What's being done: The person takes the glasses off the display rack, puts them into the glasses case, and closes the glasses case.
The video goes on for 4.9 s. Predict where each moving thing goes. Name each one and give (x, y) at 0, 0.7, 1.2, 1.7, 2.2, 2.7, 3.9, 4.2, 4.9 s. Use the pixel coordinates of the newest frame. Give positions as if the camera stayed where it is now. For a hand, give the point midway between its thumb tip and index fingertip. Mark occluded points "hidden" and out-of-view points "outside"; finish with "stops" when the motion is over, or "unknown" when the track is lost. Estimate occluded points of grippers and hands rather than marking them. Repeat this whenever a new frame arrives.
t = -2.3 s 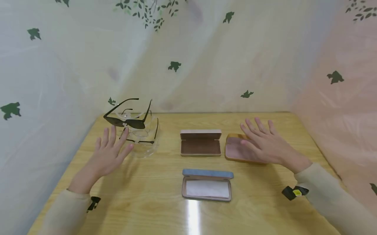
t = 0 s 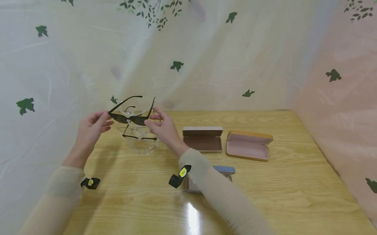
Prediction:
black sunglasses: (129, 119) (126, 114) (152, 112) (187, 117) (210, 134) (215, 140) (220, 140) stops
left hand: (110, 113) (105, 109) (126, 110) (161, 116) (186, 136) (193, 140) (198, 139) (200, 136) (198, 134)
right hand: (150, 113) (149, 108) (175, 103) (209, 108) (229, 126) (236, 132) (240, 133) (241, 135) (237, 139)

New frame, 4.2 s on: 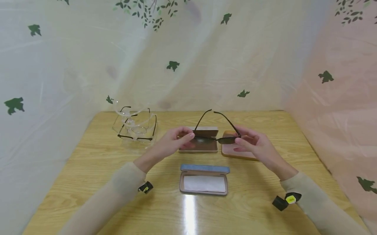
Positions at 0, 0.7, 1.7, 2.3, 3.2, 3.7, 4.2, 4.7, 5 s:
black sunglasses: (216, 139) (214, 140) (231, 133) (238, 135) (246, 140) (246, 145) (244, 144) (242, 148) (242, 148)
left hand: (195, 136) (193, 133) (210, 127) (221, 132) (229, 138) (231, 139) (229, 139) stops
right hand: (235, 135) (231, 139) (247, 128) (253, 128) (261, 141) (262, 145) (262, 144) (260, 146) (259, 145)

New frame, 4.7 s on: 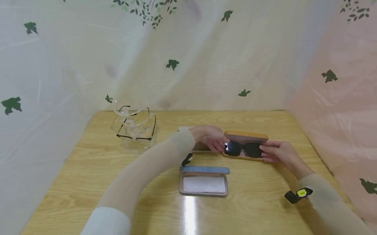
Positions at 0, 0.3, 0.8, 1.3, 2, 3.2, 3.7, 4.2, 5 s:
left hand: (229, 143) (229, 142) (231, 138) (232, 130) (227, 135) (228, 144) (226, 126) (195, 123) (111, 112)
right hand: (260, 146) (260, 146) (261, 143) (266, 133) (264, 136) (263, 141) (256, 127) (221, 119) (159, 124)

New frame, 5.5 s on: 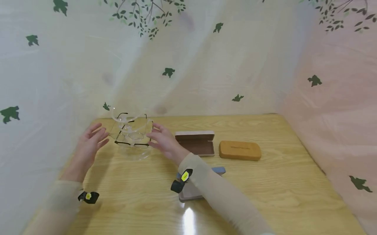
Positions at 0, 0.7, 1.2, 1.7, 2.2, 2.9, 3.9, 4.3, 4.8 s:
thin metal-framed glasses: (128, 135) (129, 135) (128, 135) (131, 136) (138, 140) (155, 154) (188, 155) stops
left hand: (105, 125) (110, 129) (110, 129) (111, 130) (117, 141) (132, 156) (167, 143) (169, 146) (174, 151)
right hand: (150, 128) (148, 129) (148, 130) (148, 130) (158, 130) (176, 142) (207, 146) stops

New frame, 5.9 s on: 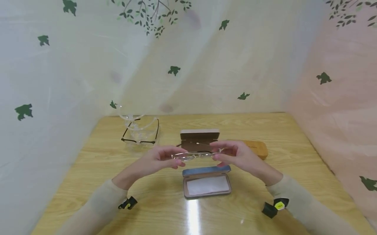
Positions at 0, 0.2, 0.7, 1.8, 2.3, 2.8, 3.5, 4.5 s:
thin metal-framed glasses: (197, 155) (198, 156) (196, 157) (198, 173) (202, 182) (203, 180) (200, 171) (200, 171)
blue glasses case: (207, 182) (207, 182) (207, 182) (207, 182) (207, 182) (207, 182) (206, 180) (199, 171)
left hand: (184, 158) (185, 157) (184, 153) (188, 183) (189, 191) (190, 189) (184, 173) (182, 160)
right hand: (214, 150) (215, 152) (215, 154) (222, 174) (223, 181) (225, 180) (231, 169) (220, 160)

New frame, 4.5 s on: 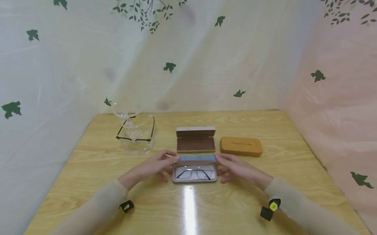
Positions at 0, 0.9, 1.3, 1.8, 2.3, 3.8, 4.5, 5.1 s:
left hand: (178, 157) (176, 154) (176, 157) (176, 158) (176, 161) (130, 133) (113, 129) (117, 131)
right hand: (216, 157) (212, 152) (212, 154) (212, 157) (211, 160) (169, 136) (154, 135) (152, 134)

